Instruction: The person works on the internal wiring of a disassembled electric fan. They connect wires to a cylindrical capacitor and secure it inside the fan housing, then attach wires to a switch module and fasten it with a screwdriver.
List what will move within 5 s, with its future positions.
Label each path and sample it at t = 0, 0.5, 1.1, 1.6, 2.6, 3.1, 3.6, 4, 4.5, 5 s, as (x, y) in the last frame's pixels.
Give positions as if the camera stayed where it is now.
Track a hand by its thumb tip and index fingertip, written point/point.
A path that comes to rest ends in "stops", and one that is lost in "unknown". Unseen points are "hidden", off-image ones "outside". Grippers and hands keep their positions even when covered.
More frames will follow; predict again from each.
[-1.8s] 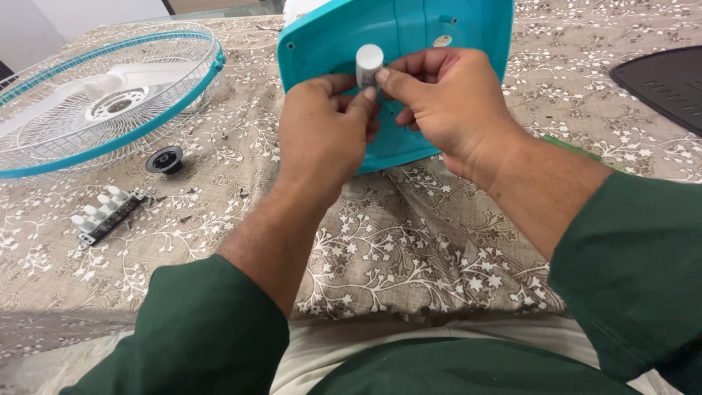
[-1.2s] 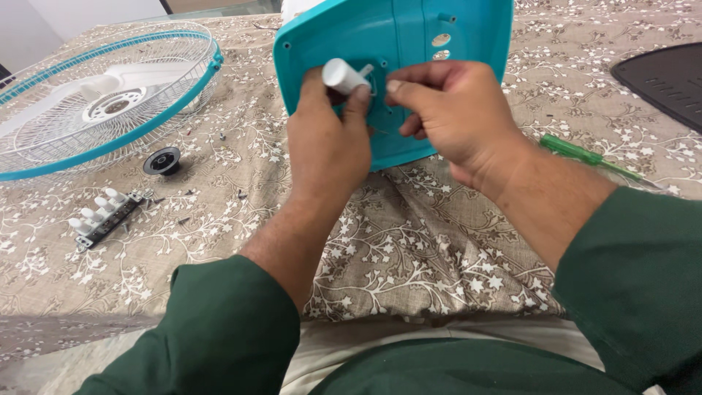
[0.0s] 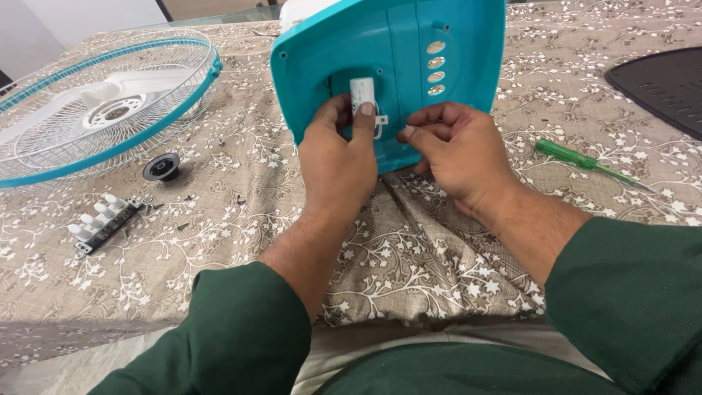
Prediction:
white cylindrical capacitor: (363, 98) (367, 102) (371, 106) (373, 111) (368, 105) stops
green screwdriver: (589, 163) (589, 163) (589, 163) (589, 163) (589, 163) (589, 163) (565, 149) (508, 117) (449, 135) (448, 136)
left hand: (368, 103)/(356, 96) (373, 116)/(358, 100) (386, 121)/(359, 107) (389, 124)/(367, 112) (383, 118)/(364, 106) stops
right hand: (407, 134)/(408, 123) (398, 133)/(398, 128) (393, 129)/(394, 126) (395, 122)/(403, 118) (392, 122)/(390, 122) (404, 129)/(402, 121) (571, 166)/(592, 155) (497, 113)/(499, 120) (456, 136)/(462, 132) (452, 136)/(459, 130)

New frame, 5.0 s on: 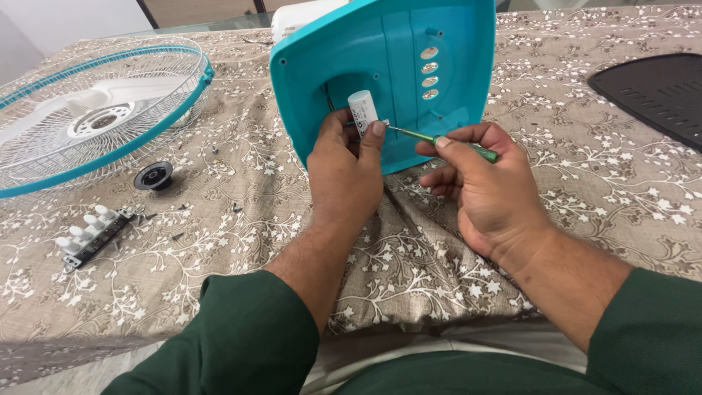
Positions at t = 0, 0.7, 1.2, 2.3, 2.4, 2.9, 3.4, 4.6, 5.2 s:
white cylindrical capacitor: (363, 112) (363, 113) (362, 112) (361, 114) (362, 114) (360, 115) (359, 115) (356, 116) (367, 147)
green screwdriver: (444, 143) (443, 146) (424, 151) (411, 164) (408, 160) (402, 157) (404, 158) (411, 164) (417, 170)
left hand: (379, 123)/(360, 116) (380, 124)/(359, 115) (379, 124)/(358, 114) (378, 124)/(356, 114) (377, 124)/(356, 114) (378, 124)/(355, 115) (377, 125)/(356, 115) (370, 123)/(352, 110) (374, 135)/(336, 110)
right hand: (445, 142)/(452, 136) (433, 147)/(444, 146) (425, 150)/(430, 151) (406, 145)/(399, 164) (405, 140)/(400, 161) (402, 137)/(395, 154) (402, 137)/(394, 153) (393, 137)/(396, 148) (403, 152)/(405, 161)

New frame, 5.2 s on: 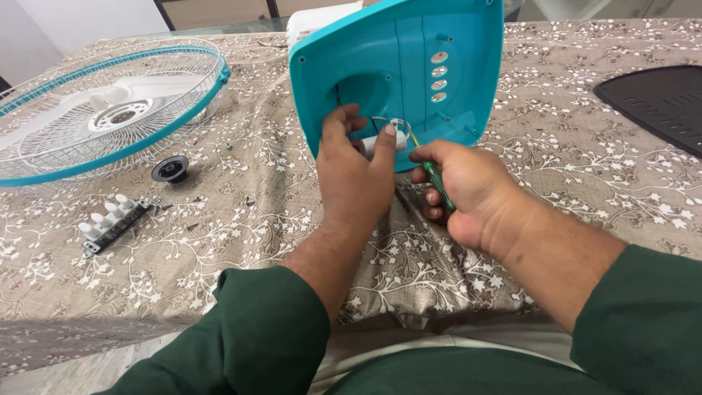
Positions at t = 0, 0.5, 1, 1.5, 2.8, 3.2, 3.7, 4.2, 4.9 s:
white cylindrical capacitor: (382, 144) (376, 148) (377, 124) stops
green screwdriver: (430, 168) (422, 163) (411, 134) (417, 144) (416, 129) (429, 156) (419, 155) (429, 141) (432, 139)
left hand: (388, 133)/(351, 109) (385, 131)/(359, 97) (316, 126)/(297, 51) (313, 134)/(306, 54) (317, 135)/(300, 53) (319, 137)/(305, 54) (320, 135)/(302, 56) (315, 136)/(294, 55) (317, 136)/(295, 57)
right hand: (416, 151)/(417, 160) (416, 150)/(408, 157) (415, 139)/(424, 134) (415, 128)/(412, 139) (419, 140)/(431, 138) (412, 137)/(414, 147) (414, 133)/(405, 144) (415, 147)/(420, 134) (420, 142)/(423, 131)

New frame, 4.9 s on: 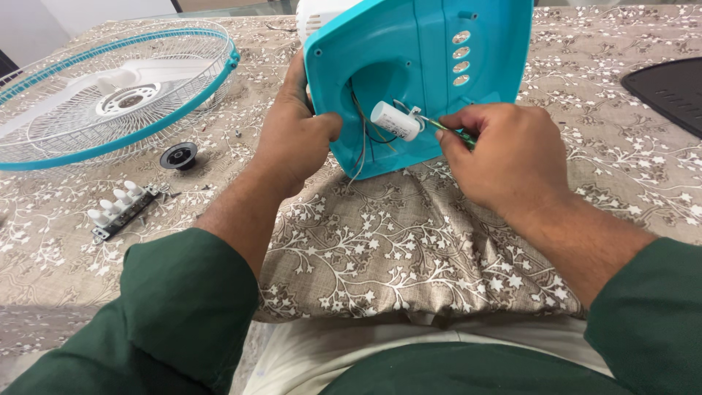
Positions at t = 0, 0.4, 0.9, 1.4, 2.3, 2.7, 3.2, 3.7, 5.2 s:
green screwdriver: (454, 133) (450, 136) (423, 136) (435, 141) (579, 157) (583, 159) (580, 160) (572, 156) (573, 171)
bunch of colored wires: (362, 123) (362, 123) (362, 123) (362, 123) (362, 123) (364, 107) (353, 111) (360, 126) (352, 126)
left hand: (334, 127)/(313, 43) (334, 128)/(326, 41) (331, 131)/(325, 44) (337, 125)/(322, 53) (395, 160)/(378, 140) (382, 124)/(394, 131) (349, 120)/(354, 128) (345, 131)/(369, 132) (333, 157)/(350, 161)
right hand: (442, 136)/(445, 124) (438, 135)/(446, 128) (427, 134)/(417, 145) (430, 127)/(421, 143) (561, 170)/(584, 161) (556, 170)/(578, 160) (557, 170)/(578, 163) (554, 168)/(577, 163) (357, 142)/(374, 113)

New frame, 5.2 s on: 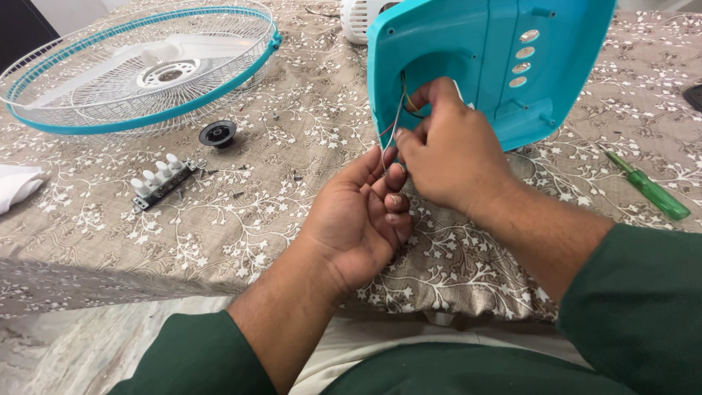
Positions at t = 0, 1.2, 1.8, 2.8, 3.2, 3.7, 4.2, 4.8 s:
teal fan base housing: (486, 64) (486, 64) (486, 64) (486, 64) (486, 64) (490, 73) (475, 69) (471, 73)
bunch of colored wires: (397, 118) (396, 133) (413, 72) (482, 69) (489, 79) (487, 78) (469, 79) (474, 88)
left hand: (375, 149)/(392, 155) (390, 186)/(402, 201) (411, 91)/(433, 101) (427, 140)/(434, 155) (471, 156)/(448, 111) (412, 129)/(374, 107) (359, 115)/(349, 79) (276, 153)/(265, 140)
right hand: (400, 135)/(420, 107) (409, 162)/(406, 187) (451, 49)/(407, 123) (511, 69)/(503, 102) (526, 87)/(533, 98) (534, 89)/(552, 86) (510, 95)/(532, 93) (519, 107)/(551, 87)

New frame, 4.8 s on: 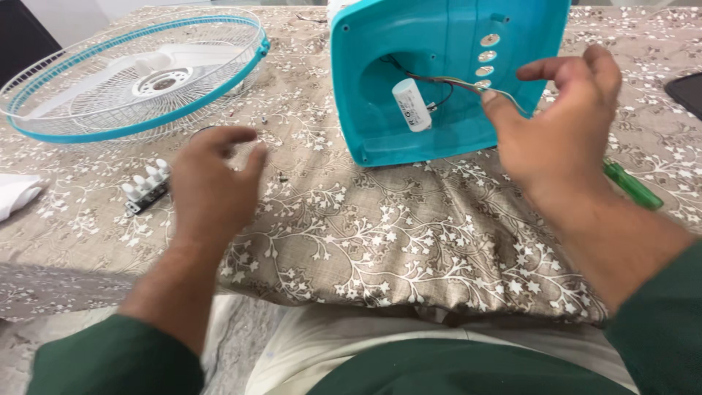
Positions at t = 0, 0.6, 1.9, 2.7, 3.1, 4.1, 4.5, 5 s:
switch module with white buttons: (147, 188) (120, 149) (561, 168) (575, 168) (580, 163) (566, 131) (568, 127) (573, 77)
left hand: (262, 149)/(252, 137) (126, 154)/(103, 130) (499, 158)/(498, 154) (508, 139)/(508, 166) (512, 156)/(505, 188) (534, 135)/(530, 139) (541, 124)/(498, 113) (536, 121)/(508, 123)
right hand: (493, 99)/(524, 80) (489, 170)/(500, 171) (576, 150)/(552, 163) (570, 167)/(549, 164) (597, 152)/(570, 161) (572, 141)/(535, 150) (580, 132)/(551, 150) (576, 85)/(561, 84)

